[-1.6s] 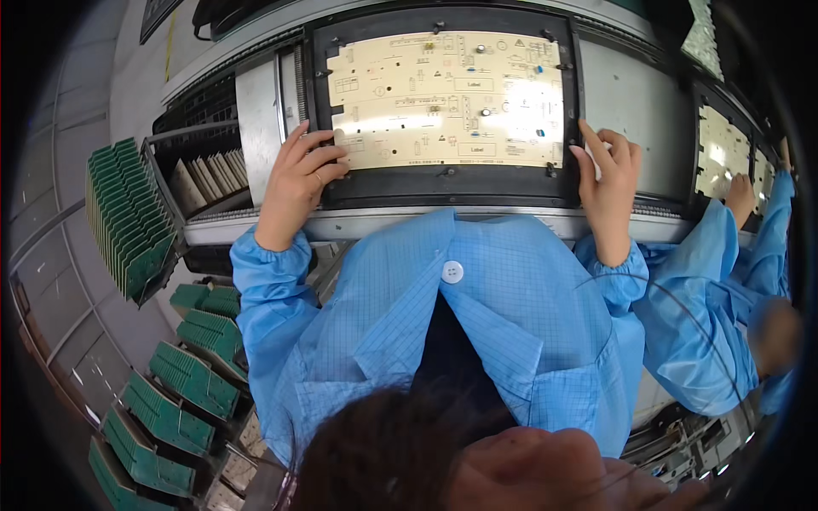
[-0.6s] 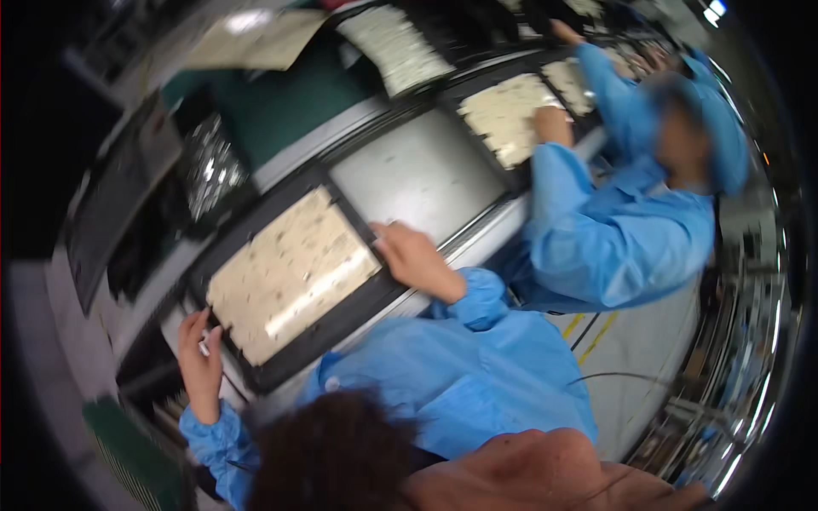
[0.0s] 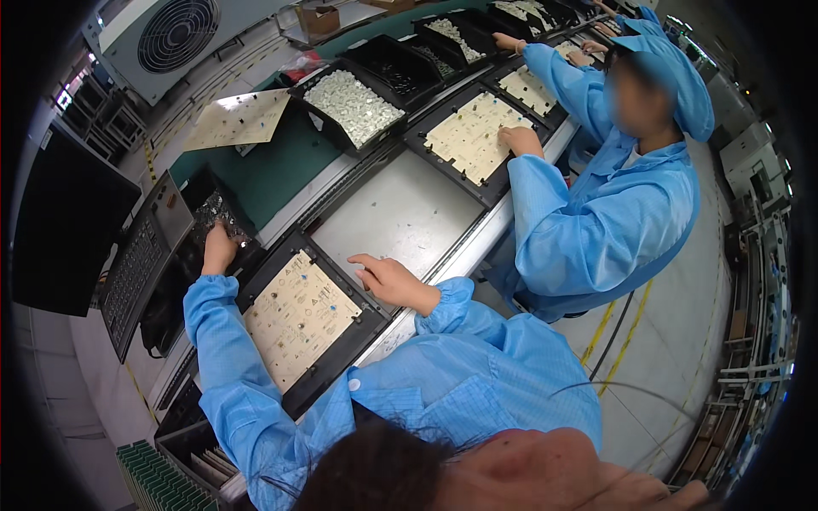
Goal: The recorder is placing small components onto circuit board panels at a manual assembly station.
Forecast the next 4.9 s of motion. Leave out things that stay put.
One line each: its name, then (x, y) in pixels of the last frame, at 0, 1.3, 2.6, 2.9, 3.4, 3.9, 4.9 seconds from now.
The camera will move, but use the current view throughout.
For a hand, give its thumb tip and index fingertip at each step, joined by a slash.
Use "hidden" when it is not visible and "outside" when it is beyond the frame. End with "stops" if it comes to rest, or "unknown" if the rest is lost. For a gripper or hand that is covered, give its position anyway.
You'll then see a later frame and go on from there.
handful of small metal components: hidden (249, 293) (290, 307) (287, 296) (284, 276) (286, 269) (293, 272)
left hand: (239, 240)/(224, 221) (251, 292)/(254, 290) (292, 305)/(292, 305) (287, 297)/(286, 293) (283, 277)/(282, 277) (286, 270)/(287, 279) (286, 269)/(288, 278)
right hand: (359, 274)/(352, 260) (352, 274)/(341, 271) (317, 304)/(312, 300) (326, 247)/(328, 252) (323, 239)/(321, 244) unknown

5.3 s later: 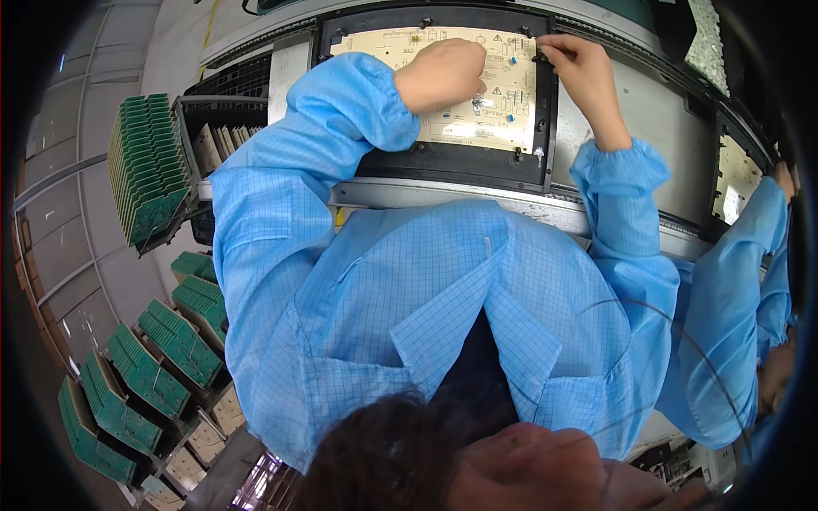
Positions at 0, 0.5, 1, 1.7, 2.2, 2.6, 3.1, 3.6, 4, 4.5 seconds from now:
handful of small metal components: (502, 45) (495, 46) (488, 48) (514, 33) hidden hidden hidden (501, 65) (510, 69) (525, 79)
left hand: (481, 81)/(471, 72) (484, 89)/(478, 83) (484, 52)/(488, 46) (512, 34)/(513, 34) (516, 35)/(513, 36) (520, 48)/(522, 40) (495, 95)/(496, 89) (495, 72)/(495, 66) (506, 71)/(509, 64) (519, 84)/(522, 78)
right hand: (546, 47)/(542, 36) (533, 36)/(546, 28) (503, 95)/(503, 85) (571, 75)/(567, 72) (582, 74)/(577, 68) (570, 59)/(566, 51) (558, 41)/(568, 31) (563, 48)/(566, 28) (510, 105)/(510, 96) (555, 100)/(554, 97)

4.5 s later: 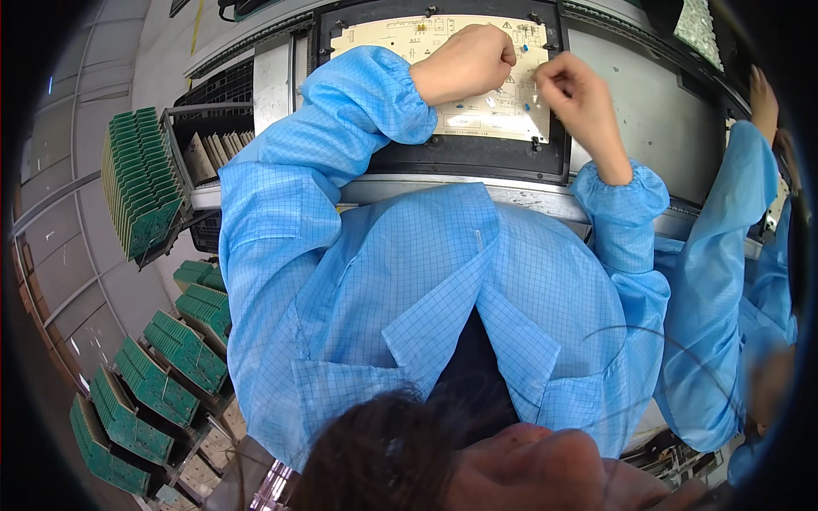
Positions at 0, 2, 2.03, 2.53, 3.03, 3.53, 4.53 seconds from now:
handful of small metal components: (509, 61) (523, 75) (522, 73) (506, 49) (509, 54) (530, 63) (549, 68)
left hand: (502, 67)/(505, 61) (512, 88)/(510, 80) (512, 84)/(510, 77) (503, 51)/(504, 48) (507, 59)/(507, 52) (526, 68)/(529, 62) (545, 78)/(541, 69)
right hand: (541, 81)/(540, 78) (557, 81)/(559, 75) (557, 81)/(559, 75) (564, 82)/(563, 76) (565, 84)/(563, 76) (527, 111)/(528, 103) (581, 88)/(580, 77)

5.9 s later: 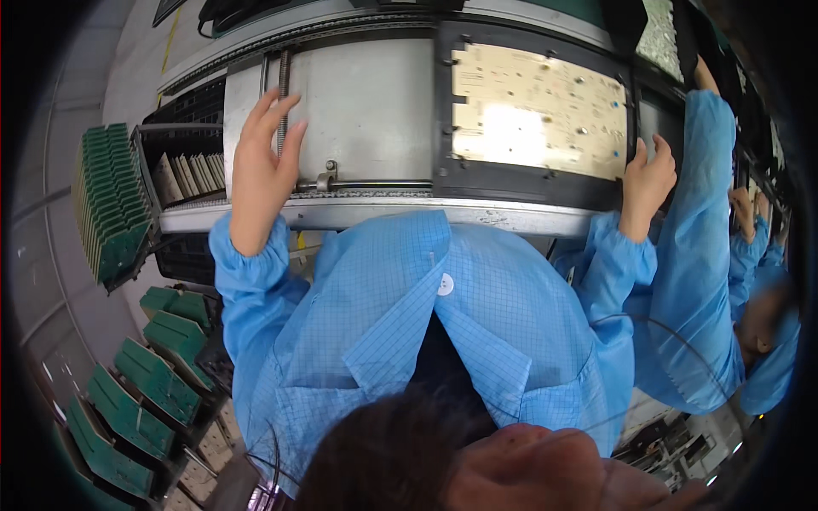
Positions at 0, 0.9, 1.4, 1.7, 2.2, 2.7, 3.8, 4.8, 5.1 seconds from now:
cream circuit board panel: (542, 110) hidden hidden hidden hidden (618, 123) stops
black carrier tray: (537, 116) hidden hidden hidden hidden (615, 124) stops
black carrier tray: hidden (250, 375) (251, 366) (245, 376) (242, 361) (209, 291) (365, 117) (387, 111) (387, 111)
left hand: (302, 126)/(298, 99) (302, 392)/(307, 401) (301, 388)/(304, 391) (287, 399)/(285, 399) (268, 368)/(258, 375) (282, 340)/(239, 348) (227, 128)/(262, 127) (131, 224)/(127, 238) (119, 231)/(112, 266)
right hand: (633, 140)/(644, 131) (439, 168)/(454, 149) (444, 133)/(451, 120) (332, 199)/(327, 186) (265, 330)/(260, 306) (281, 299)/(243, 257) (475, 173)/(467, 110) (521, 109)/(511, 94) (523, 97)/(511, 90)

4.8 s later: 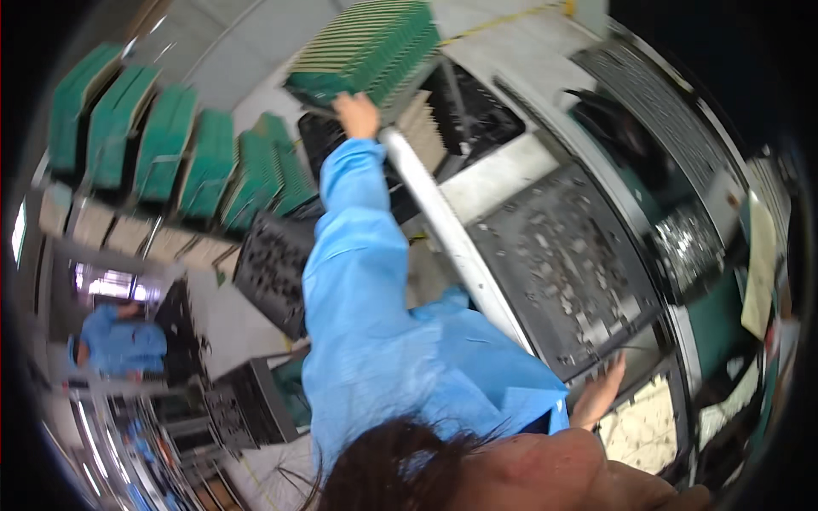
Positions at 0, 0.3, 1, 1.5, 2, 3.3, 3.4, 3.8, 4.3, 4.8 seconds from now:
cream circuit board panel: (326, 89) (332, 87) (324, 79) (584, 270) (583, 271) (590, 302) stops
left hand: (374, 92)/(358, 90) (366, 83)/(329, 84) (335, 110)/(323, 108) (524, 168)/(539, 154) (555, 190)/(569, 173) (582, 328)/(604, 332) (583, 320)/(616, 316) (535, 328)/(553, 325) (538, 324)/(550, 322) (548, 307)/(558, 311)
right hand: (618, 372)/(621, 357) (625, 366)/(622, 355) (624, 382)/(636, 374) (641, 334)/(675, 317) (626, 322)/(655, 304) (593, 374)/(600, 376) (592, 376)/(598, 377) (595, 389)/(616, 380) (593, 401)/(608, 396) (586, 380)/(588, 385)

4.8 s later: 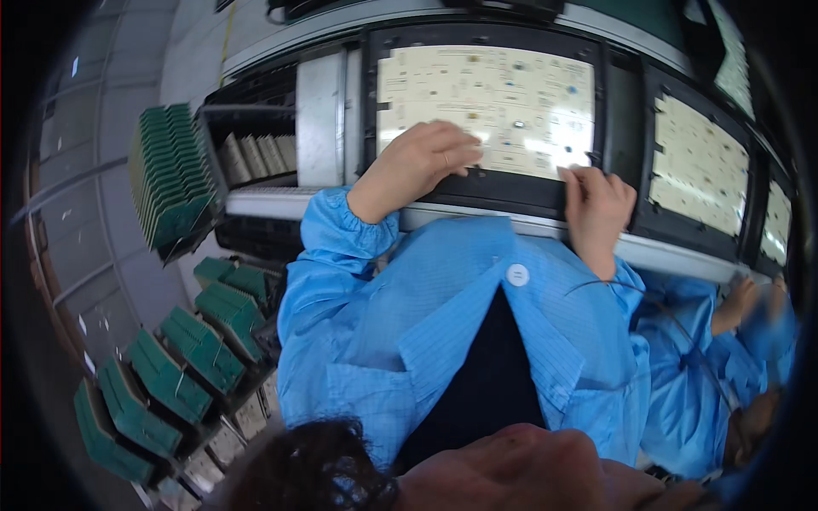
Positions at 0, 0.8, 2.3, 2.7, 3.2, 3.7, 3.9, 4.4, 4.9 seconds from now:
left hand: (455, 161)/(466, 154) (377, 158)/(386, 147) (396, 45)/(399, 31) (411, 43)/(411, 35) (486, 44)/(467, 39) outside outside outside outside
right hand: (574, 171)/(581, 173) (529, 173)/(526, 162) (525, 168)/(525, 158) (530, 168)/(529, 158) (615, 160)/(620, 145) (595, 86)/(594, 80) (594, 62)/(593, 50) (608, 55)/(609, 56) (608, 88)/(594, 90)

